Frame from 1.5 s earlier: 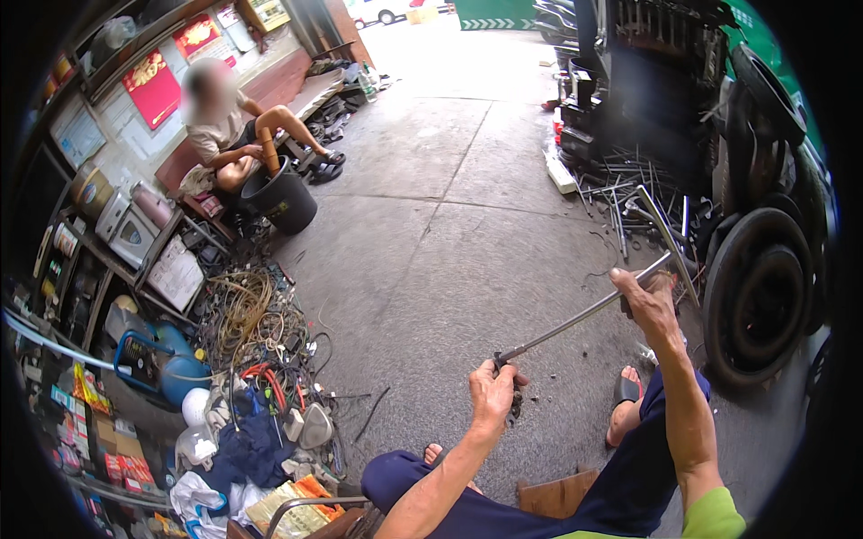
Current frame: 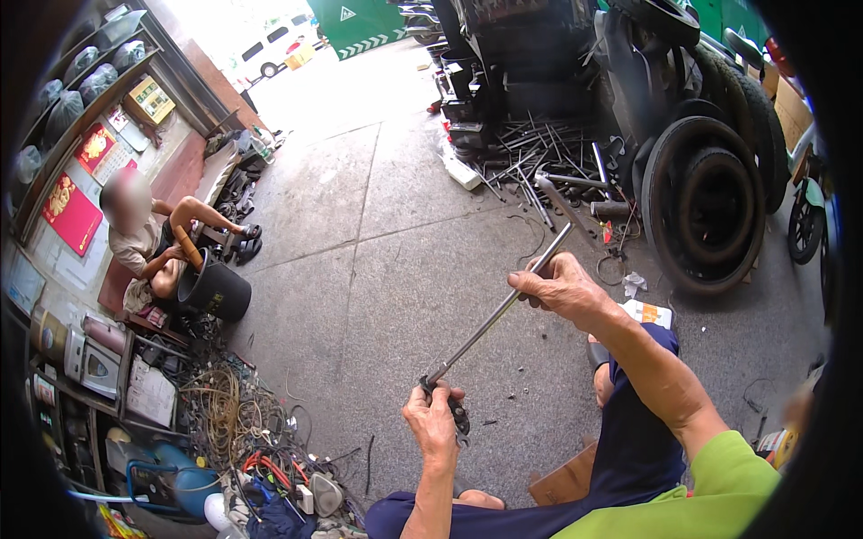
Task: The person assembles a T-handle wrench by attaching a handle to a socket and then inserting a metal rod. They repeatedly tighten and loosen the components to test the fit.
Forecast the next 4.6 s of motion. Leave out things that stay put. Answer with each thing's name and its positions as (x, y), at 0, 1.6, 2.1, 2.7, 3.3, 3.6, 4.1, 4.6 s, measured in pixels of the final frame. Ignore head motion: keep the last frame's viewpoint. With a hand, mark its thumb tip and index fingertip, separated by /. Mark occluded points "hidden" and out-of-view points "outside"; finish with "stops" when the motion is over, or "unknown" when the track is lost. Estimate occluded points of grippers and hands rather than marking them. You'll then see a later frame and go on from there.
silver T-handle socket wrench: (512, 295) (514, 295) (513, 294) (515, 296) (510, 297) (516, 292) (498, 300) (493, 305)
round black metal part with bracket: (453, 408) (437, 388) (440, 390) (452, 406) (452, 409) (452, 409) (405, 385) (405, 388)
left hand: (441, 384)/(448, 385) (437, 378)/(444, 381) (438, 377)/(447, 383) (435, 380)/(446, 380) (436, 380)/(446, 384) (433, 380)/(444, 385) (409, 376)/(420, 381) (410, 379)/(415, 384)
right hand: (511, 276)/(523, 296) (515, 263)/(524, 286) (512, 279)/(527, 291) (512, 268)/(523, 297) (506, 289)/(520, 301) (513, 280)/(517, 290) (507, 271)/(517, 293) (504, 279)/(503, 286)

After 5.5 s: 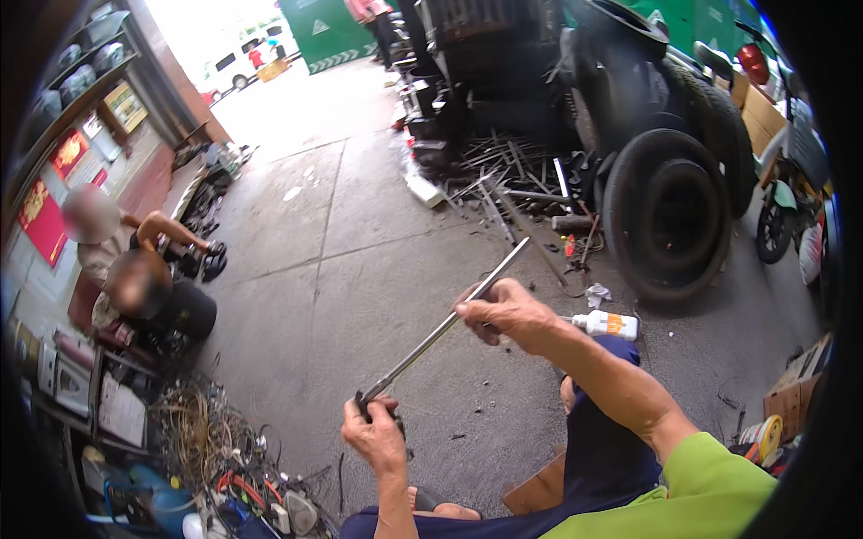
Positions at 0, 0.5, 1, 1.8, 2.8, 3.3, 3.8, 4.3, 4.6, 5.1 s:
round black metal part with bracket: (378, 412) (375, 408) (381, 406) (388, 406) (381, 403) (374, 399) (369, 399) (352, 398) stops
left hand: (370, 399)/(381, 400) (373, 390)/(383, 394) (378, 388)/(388, 391) (379, 389)/(391, 392) (374, 385)/(385, 387) (373, 384)/(384, 387) (369, 387)/(382, 388) (357, 387)/(367, 389) stops
right hand: (455, 307)/(462, 316) (461, 289)/(471, 317) (464, 289)/(473, 314) (475, 280)/(471, 310) (465, 300)/(476, 315) (470, 309)/(474, 310) (462, 297)/(483, 316) (466, 316)/(474, 315) (470, 286)/(468, 305) (466, 289)/(474, 313)

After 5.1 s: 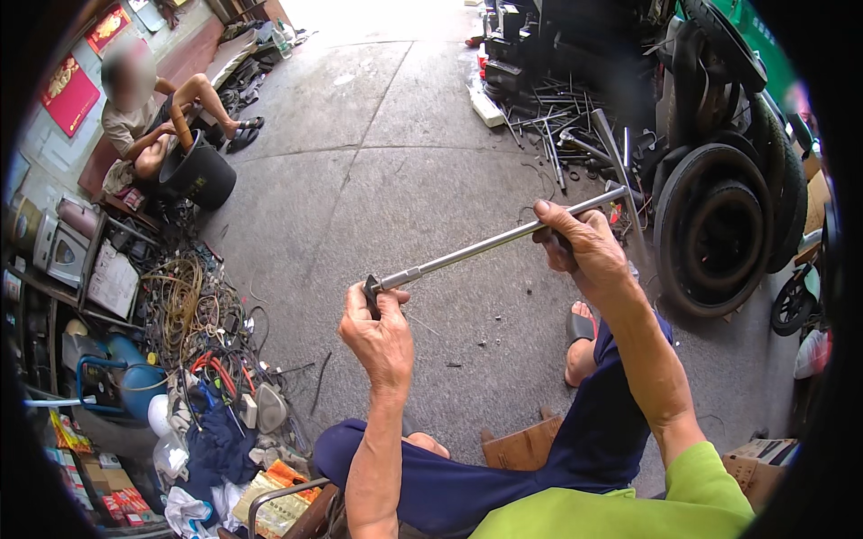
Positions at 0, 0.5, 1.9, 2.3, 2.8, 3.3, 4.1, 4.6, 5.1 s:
silver T-handle socket wrench: (512, 234) (514, 230) (476, 258) (471, 263) (546, 233) (556, 228) (537, 232) stops
round black metal part with bracket: (374, 296) (377, 295) (432, 308) (434, 308) (430, 337) (403, 302) (406, 305) (420, 336) (427, 334)
left hand: (380, 284)/(390, 292) (385, 284)/(392, 292) (444, 300)/(438, 294) (450, 296)/(442, 295) (419, 296)/(424, 297) (414, 294)/(419, 302) (416, 297)/(424, 301) (420, 299)/(425, 295) (423, 298)/(428, 294)
right hand: (543, 203)/(540, 234) (552, 212)/(537, 214) (448, 304)/(451, 297) (454, 289)/(458, 302) (556, 191)/(538, 211) (630, 175)/(595, 193) (615, 181)/(577, 200) (590, 199)/(560, 201) (569, 209)/(561, 213)

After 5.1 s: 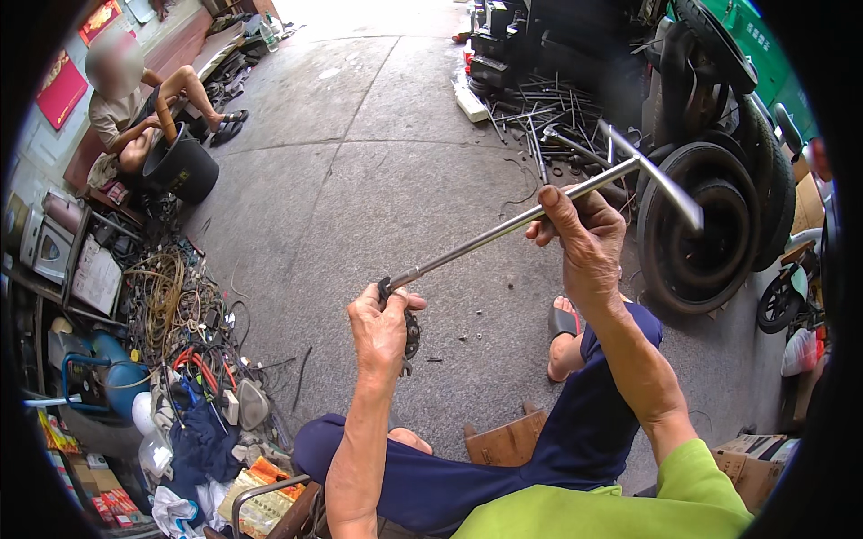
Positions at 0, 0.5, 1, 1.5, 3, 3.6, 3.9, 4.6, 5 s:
silver T-handle socket wrench: (519, 221) (500, 220) (516, 235) (508, 225) (524, 219) (529, 224) (523, 218) stops
round black metal part with bracket: (406, 326) (389, 321) (392, 315) (390, 317) (408, 334) stops
left hand: (402, 289)/(407, 286) (382, 286)/(389, 282) (390, 285)/(399, 286) (385, 286)/(397, 288) (403, 298)/(407, 293) (411, 302)/(412, 297) (406, 301)/(408, 295) (404, 297)/(408, 292) (410, 301)/(410, 296)
right hand: (550, 197)/(542, 203) (536, 201)/(511, 195) (544, 199)/(535, 210) (537, 213)/(517, 200) (521, 223)/(503, 211) (519, 220)/(513, 215) (518, 220)/(498, 202) (513, 224)/(498, 201) (512, 226)/(504, 220)

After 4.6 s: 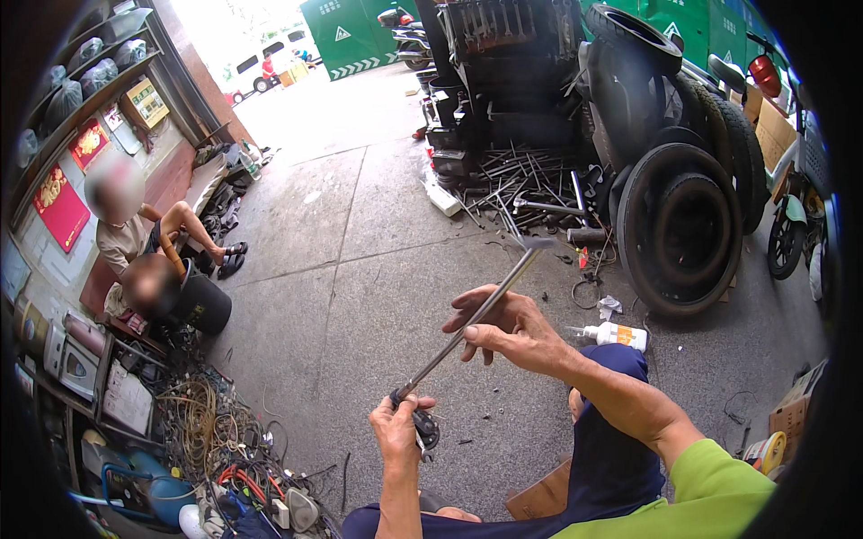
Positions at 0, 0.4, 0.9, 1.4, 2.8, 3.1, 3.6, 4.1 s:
round black metal part with bracket: (423, 426) (427, 427) (424, 426) (423, 426) (437, 431) (438, 433) (442, 435) (450, 436)
small silver spanner: (421, 443) (425, 444) (422, 444) (422, 446) (427, 444) (429, 445) (433, 447) (440, 444)
left hand: (412, 396)/(415, 391) (418, 398)/(417, 394) (414, 399)/(416, 393) (414, 398)/(415, 393) (427, 400)/(428, 397) (430, 401)/(431, 400) (436, 403)/(439, 401) (447, 405)/(451, 403)
right hand: (467, 326)/(457, 308) (467, 327)/(464, 322) (466, 324)/(456, 312) (467, 321)/(463, 314) (466, 324)/(456, 313) (464, 333)/(455, 321) (462, 339)/(458, 329) (548, 259)/(470, 286)

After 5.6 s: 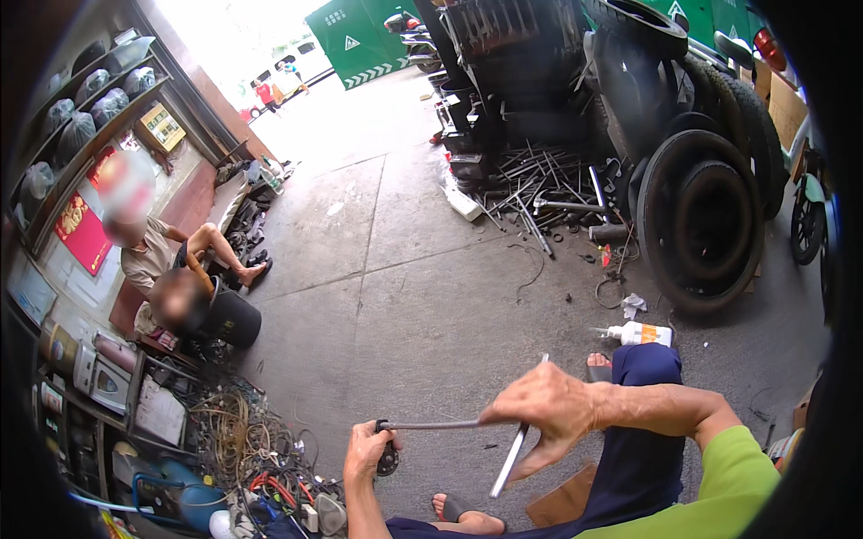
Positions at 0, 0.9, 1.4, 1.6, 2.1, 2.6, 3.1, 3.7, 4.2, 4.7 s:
silver T-handle socket wrench: (472, 424) (463, 433) (458, 438) (455, 436) (445, 426) (440, 433) (445, 424) (447, 423) stops
round black metal part with bracket: (386, 454) (377, 444) (369, 443) (363, 440) (354, 433) (342, 427) (355, 432) (360, 430) (362, 433) (366, 437)
left hand: (393, 431)/(397, 436) (379, 444)/(386, 447) (366, 444)/(372, 449) (360, 441)/(366, 445) (356, 434)/(355, 438) (352, 419)/(344, 424) (352, 432)/(357, 435) (365, 428)/(360, 432) (365, 432)/(360, 436) (374, 436)/(372, 439)
right hand: (509, 483)/(496, 428) (493, 441)/(485, 431) (494, 445)/(481, 432) (488, 447)/(478, 433) (477, 435)/(472, 423) (482, 440)/(469, 428) (487, 425)/(472, 415) (487, 429)/(479, 418) (486, 430)/(483, 420) (483, 419)/(482, 411)

